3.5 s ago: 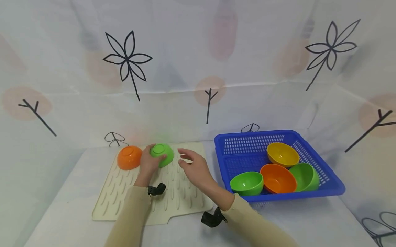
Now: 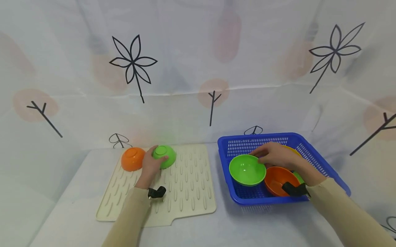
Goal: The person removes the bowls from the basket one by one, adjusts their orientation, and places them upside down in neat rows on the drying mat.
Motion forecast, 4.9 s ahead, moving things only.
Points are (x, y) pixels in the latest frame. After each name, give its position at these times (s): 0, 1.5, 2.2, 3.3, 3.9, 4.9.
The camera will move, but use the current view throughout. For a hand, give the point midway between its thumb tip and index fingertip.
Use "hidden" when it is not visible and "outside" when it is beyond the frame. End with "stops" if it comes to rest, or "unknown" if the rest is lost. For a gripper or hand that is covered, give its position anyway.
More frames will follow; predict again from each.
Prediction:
green plastic bowl: (247, 170) (211, 182) (200, 187) (198, 183) (197, 183) (193, 177)
left hand: (166, 152) (181, 158) (191, 186) stops
right hand: (260, 160) (225, 170) (217, 175) (218, 174) (217, 174) (213, 170)

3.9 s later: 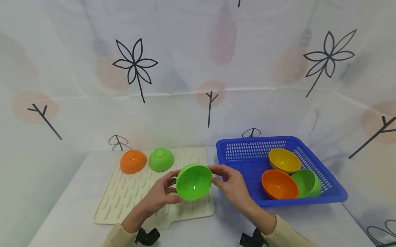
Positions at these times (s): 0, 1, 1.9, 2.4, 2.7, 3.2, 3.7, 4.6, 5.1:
green plastic bowl: (194, 182) (190, 176) (191, 181) (189, 181) (188, 179) (185, 174) (187, 170) (189, 161) (189, 159)
left hand: (189, 185) (188, 183) (189, 181) (189, 181) (188, 179) (186, 175) (189, 170) (192, 159) (192, 156)
right hand: (215, 173) (210, 170) (208, 172) (207, 173) (207, 174) (201, 174) (202, 171) (205, 166) (204, 166)

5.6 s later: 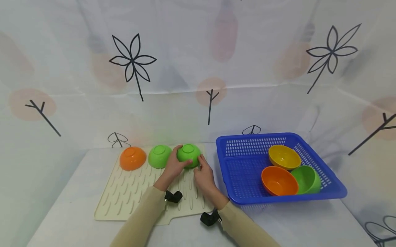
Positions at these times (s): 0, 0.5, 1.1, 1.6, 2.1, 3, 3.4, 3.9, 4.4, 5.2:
orange plastic bowl: (280, 181) (280, 181) (280, 181) (280, 181) (280, 181) (280, 181) (280, 181) (275, 180) (271, 180) (262, 170)
right hand: (203, 163) (203, 163) (200, 160) (202, 156) (241, 138) (270, 166) (273, 170) (274, 169) (276, 170) (272, 161)

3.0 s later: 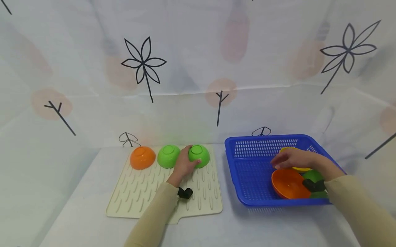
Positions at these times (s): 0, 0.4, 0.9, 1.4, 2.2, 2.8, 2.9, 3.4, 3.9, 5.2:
orange plastic bowl: (291, 184) (291, 184) (286, 184) (281, 183) (272, 172) (260, 172) (258, 172) (244, 174) (235, 181) (212, 185)
right hand: (280, 168) (283, 172) (285, 171) (287, 173) (283, 163) (272, 162) (270, 163) (257, 165) (248, 170) (228, 175)

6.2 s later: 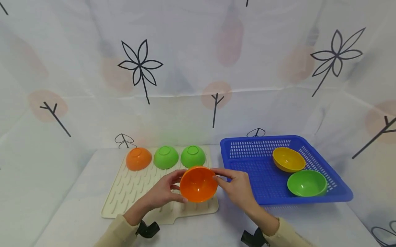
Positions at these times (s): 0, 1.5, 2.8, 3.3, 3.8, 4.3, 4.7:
orange plastic bowl: (199, 185) (197, 178) (191, 180) (184, 182) (175, 187) (163, 187) (154, 187)
left hand: (196, 185) (196, 186) (193, 181) (186, 183) (178, 187) (169, 185) (159, 184)
right hand: (218, 174) (212, 173) (209, 174) (199, 179) (189, 183) (178, 186) (173, 191)

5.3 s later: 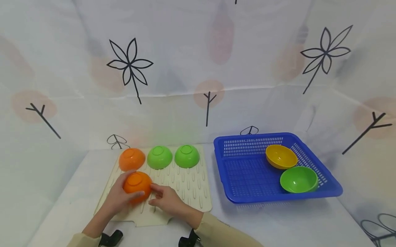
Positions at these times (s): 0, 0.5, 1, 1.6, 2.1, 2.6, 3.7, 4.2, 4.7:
orange plastic bowl: (137, 187) (127, 186) stops
yellow plastic bowl: (282, 157) (282, 157) (282, 157) (282, 157) (282, 157) (282, 157) (282, 157) (280, 157) (273, 162)
left hand: (144, 180) (133, 179) (131, 181) stops
right hand: (153, 194) (143, 194) (140, 197) (147, 188) (165, 173) (222, 147) (291, 142) (287, 144) (282, 155)

